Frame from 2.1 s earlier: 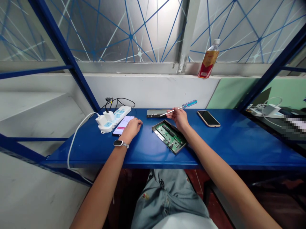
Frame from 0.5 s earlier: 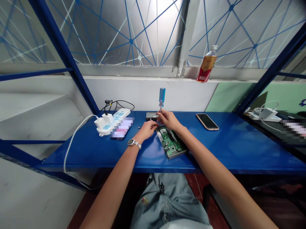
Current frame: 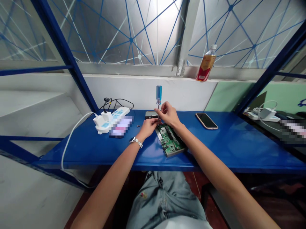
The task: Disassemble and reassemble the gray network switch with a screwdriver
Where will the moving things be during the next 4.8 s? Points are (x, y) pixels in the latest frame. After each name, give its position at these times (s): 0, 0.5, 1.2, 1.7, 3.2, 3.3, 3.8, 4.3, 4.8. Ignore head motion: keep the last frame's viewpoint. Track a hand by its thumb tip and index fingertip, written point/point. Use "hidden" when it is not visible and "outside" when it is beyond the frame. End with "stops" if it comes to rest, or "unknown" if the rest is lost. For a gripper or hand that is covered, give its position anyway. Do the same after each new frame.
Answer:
right hand: (155, 110)/(160, 110) (155, 103)/(161, 108) (155, 103)/(163, 107) (156, 104)/(161, 108) (156, 105)/(157, 104) (156, 105)/(156, 104) (157, 111)/(159, 112) (156, 113)/(159, 115) (156, 114)/(159, 114)

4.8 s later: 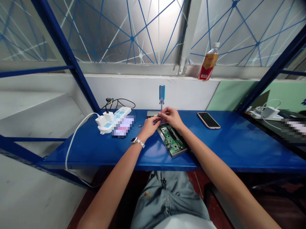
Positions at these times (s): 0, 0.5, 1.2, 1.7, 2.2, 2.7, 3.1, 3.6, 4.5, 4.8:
blue-handled screwdriver: (162, 103) (162, 103) (164, 104) (183, 105) (181, 108) (180, 107) (186, 108) (193, 110) stops
left hand: (161, 121)/(163, 120) (161, 122)/(163, 121) (161, 122)/(162, 121) (157, 116)/(157, 117) (158, 115)/(157, 120) (156, 114)/(155, 118) (149, 113)/(149, 117) (143, 125)/(144, 126) (143, 126)/(143, 123) (144, 127)/(144, 127)
right hand: (158, 114)/(162, 114) (158, 114)/(160, 112) (159, 113)/(163, 115) (176, 106)/(176, 107) (175, 109)/(176, 108) (173, 107)/(174, 108) (177, 107)/(178, 109) (182, 110)/(183, 111) (181, 111)/(182, 112) (180, 112)/(181, 113)

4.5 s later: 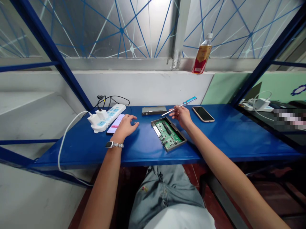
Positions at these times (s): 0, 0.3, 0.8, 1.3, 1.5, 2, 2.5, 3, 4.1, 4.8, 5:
blue-handled screwdriver: (182, 105) (181, 105) (181, 105) (176, 112) (176, 117) (171, 114) stops
green circuit board: (168, 134) (168, 134) (168, 134) (168, 134) (165, 129) (163, 130) (154, 128) (150, 122) (153, 115) (154, 118) (154, 118)
gray metal switch base tray: (169, 134) (169, 134) (169, 134) (168, 133) (165, 129) (165, 131) (162, 133) stops
left hand: (138, 123)/(137, 120) (139, 124)/(139, 124) (137, 123)/(139, 122) (155, 121)/(156, 121) (155, 117)/(156, 118) (153, 116)/(154, 117) (148, 109)/(146, 119) (137, 102)/(136, 114) (135, 104)/(143, 111) (137, 103)/(141, 113) (137, 103)/(144, 108)
right hand: (174, 106)/(176, 107) (174, 107)/(174, 108) (173, 106)/(175, 108) (175, 117)/(177, 120) (176, 122)/(178, 124) (164, 125)/(168, 125) (154, 124)/(157, 126) (163, 127)/(167, 131) (168, 123)/(169, 119) (169, 120)/(171, 127) (168, 120)/(170, 127)

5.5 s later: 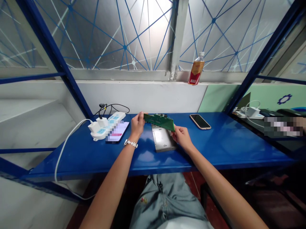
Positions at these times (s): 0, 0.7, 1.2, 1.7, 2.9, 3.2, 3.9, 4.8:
green circuit board: (159, 122) (156, 121) (155, 120) (156, 122) (157, 125) (152, 124) (153, 124) (153, 122)
left hand: (142, 111)/(147, 118) (141, 111)/(144, 120) (137, 110)/(148, 116) (143, 114)/(149, 119) (145, 117)/(148, 120) (140, 116)/(144, 120) (141, 116)/(144, 120) (137, 109)/(137, 118)
right hand: (172, 123)/(173, 136) (170, 126)/(173, 129) (169, 128)/(173, 124) (171, 127)/(174, 123) (172, 131)/(175, 132) (170, 130)/(170, 130) (169, 132)/(172, 130) (167, 129)/(171, 130)

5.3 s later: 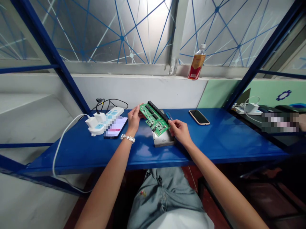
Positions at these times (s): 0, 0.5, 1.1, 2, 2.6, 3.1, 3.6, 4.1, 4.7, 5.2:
green circuit board: (154, 118) (156, 113) (156, 114) (161, 119) (158, 120) (161, 118) (158, 121) (157, 122) (153, 117) (153, 116)
left hand: (139, 106)/(144, 106) (147, 109)/(145, 102) (151, 109)/(160, 113) (163, 127)/(163, 109) (154, 114)/(154, 121) (154, 114)/(150, 122) (160, 119)/(155, 121) (157, 118)/(154, 121) (147, 114)/(146, 118) (149, 113)/(150, 117)
right hand: (169, 120)/(170, 127) (169, 121)/(170, 131) (165, 125)/(167, 133) (159, 116)/(165, 121) (158, 118)/(159, 121) (162, 115)/(163, 120) (158, 116)/(160, 122) (156, 119)/(158, 121) (162, 116)/(162, 116) (158, 120)/(158, 120)

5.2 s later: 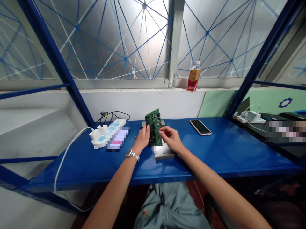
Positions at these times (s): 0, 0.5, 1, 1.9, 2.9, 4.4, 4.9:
green circuit board: (154, 128) (151, 129) (156, 128) (159, 132) (158, 127) (159, 130) (162, 134)
left hand: (150, 126)/(152, 129) (153, 126)/(154, 130) (149, 124)/(151, 131) (159, 128)/(157, 132) (152, 125)/(150, 129) (155, 127)/(156, 121) (159, 133)/(158, 123)
right hand: (159, 132)/(159, 132) (154, 139)/(153, 133) (161, 130)/(159, 131) (158, 132)/(161, 138) (163, 127)/(165, 133) (161, 131)/(163, 127) (161, 128)/(160, 127)

